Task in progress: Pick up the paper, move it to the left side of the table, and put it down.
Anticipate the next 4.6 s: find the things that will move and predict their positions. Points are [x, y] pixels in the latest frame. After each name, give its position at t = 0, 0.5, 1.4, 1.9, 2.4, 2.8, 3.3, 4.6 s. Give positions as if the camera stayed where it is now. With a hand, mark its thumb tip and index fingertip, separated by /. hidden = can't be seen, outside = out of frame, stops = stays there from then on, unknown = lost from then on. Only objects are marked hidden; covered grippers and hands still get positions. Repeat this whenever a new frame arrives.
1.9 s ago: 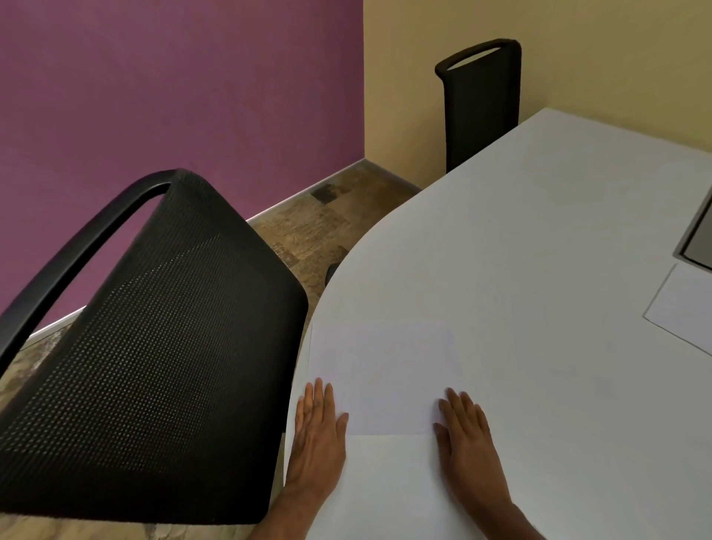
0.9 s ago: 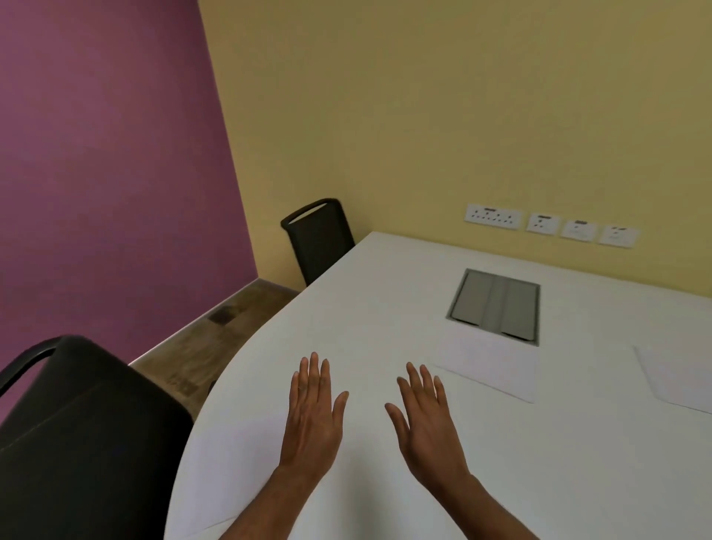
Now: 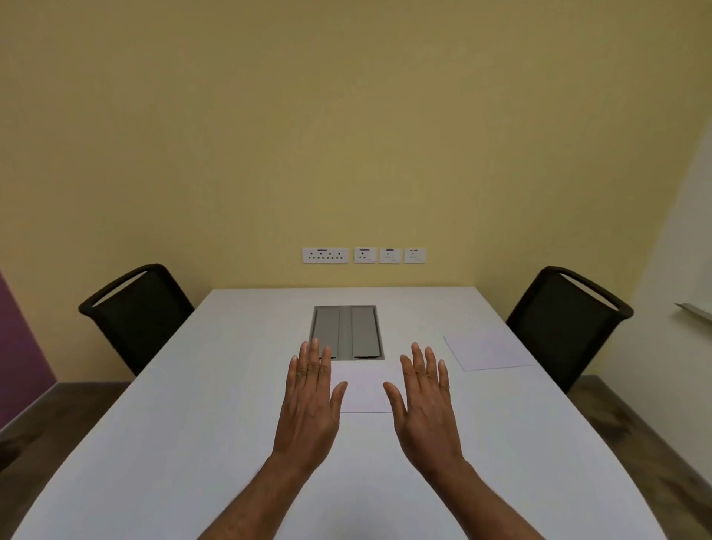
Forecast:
white sheet of paper: [349, 386] [349, 386] [349, 386] [347, 382] [346, 383] [352, 387] [351, 371] [180, 464]
left hand: [340, 385]/[325, 348] [358, 395]/[344, 365] [328, 408]/[316, 396] [323, 412]/[311, 407] [320, 416]/[311, 406] [310, 407]/[301, 402] [301, 401]/[297, 386] outside
right hand: [390, 385]/[405, 352] [409, 397]/[419, 375] [385, 410]/[394, 400] [378, 408]/[386, 401] [380, 402]/[379, 397] [382, 412]/[392, 410] [390, 397]/[391, 391] [280, 521]/[288, 491]

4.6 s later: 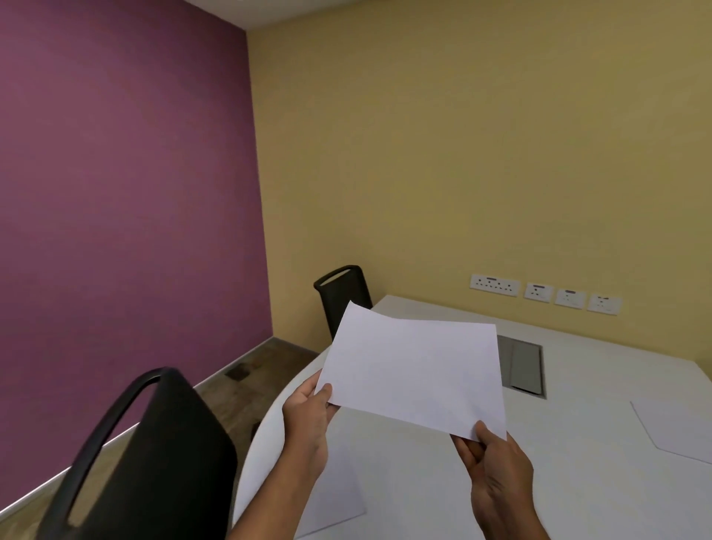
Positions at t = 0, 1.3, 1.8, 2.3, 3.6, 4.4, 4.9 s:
white sheet of paper: [415, 371] [203, 337] [176, 309] [223, 301] [315, 286] [370, 314] [377, 324]
left hand: [330, 386]/[329, 371] [125, 340]/[132, 330] [124, 311]/[132, 303] [186, 299]/[190, 294] [295, 291]/[296, 285] [346, 322]/[352, 318] [353, 330]/[358, 324]
right hand: [474, 425]/[477, 416] [227, 378]/[238, 372] [186, 347]/[194, 344] [232, 334]/[245, 333] [325, 307]/[330, 308] [384, 328]/[384, 326] [392, 337]/[392, 339]

